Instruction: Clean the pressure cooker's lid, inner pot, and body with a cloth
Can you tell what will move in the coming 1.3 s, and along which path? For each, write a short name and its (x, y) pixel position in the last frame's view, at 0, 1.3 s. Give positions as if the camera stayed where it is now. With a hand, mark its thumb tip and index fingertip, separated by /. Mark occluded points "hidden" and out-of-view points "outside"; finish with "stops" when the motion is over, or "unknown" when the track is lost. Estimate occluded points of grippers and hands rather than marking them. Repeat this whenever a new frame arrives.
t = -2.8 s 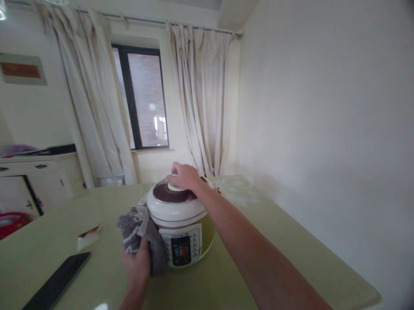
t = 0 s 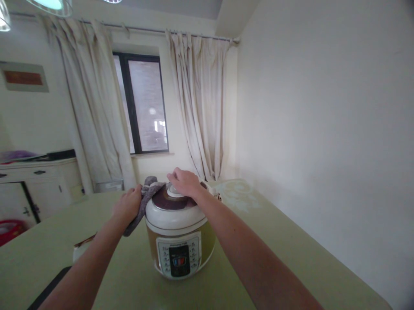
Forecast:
left hand: (139, 196)/(143, 194) (147, 193)/(149, 194)

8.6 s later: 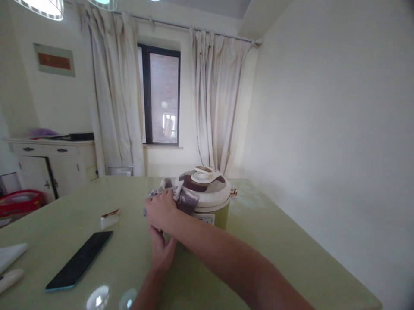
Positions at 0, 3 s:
grey and white cloth: (175, 197) (181, 171)
left hand: (175, 228)/(153, 212) (187, 169)/(184, 171)
right hand: (150, 212)/(151, 207) (195, 159)/(194, 166)

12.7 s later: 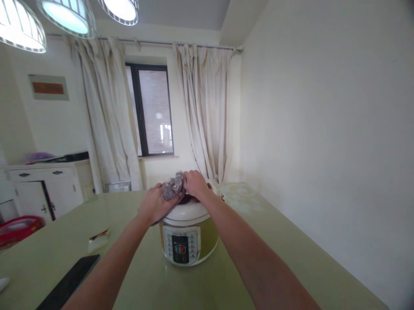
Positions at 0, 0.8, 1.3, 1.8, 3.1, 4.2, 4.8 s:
grey and white cloth: (171, 189) (171, 192) (170, 194) (161, 187) (196, 193) (207, 182) (176, 218)
right hand: (182, 174)/(184, 178) (175, 183)/(173, 176) (178, 181)/(175, 179) (178, 170)/(175, 172) (190, 197)/(194, 178) (202, 178)/(204, 176) (172, 230)/(173, 207)

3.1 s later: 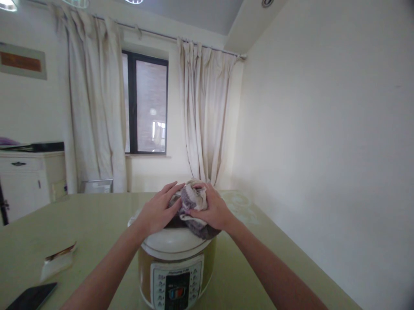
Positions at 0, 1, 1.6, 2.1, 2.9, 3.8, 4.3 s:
grey and white cloth: (196, 208) (206, 192) (169, 242) (179, 240) (195, 238) (186, 238) (179, 238)
left hand: (182, 197)/(184, 186) (181, 197)/(183, 189) (170, 192)/(180, 187) (173, 190)/(180, 187) (175, 193)/(179, 186) (169, 188)/(174, 185) (137, 250)/(137, 237)
right hand: (188, 213)/(193, 188) (201, 187)/(203, 185) (163, 259)/(167, 225) unknown

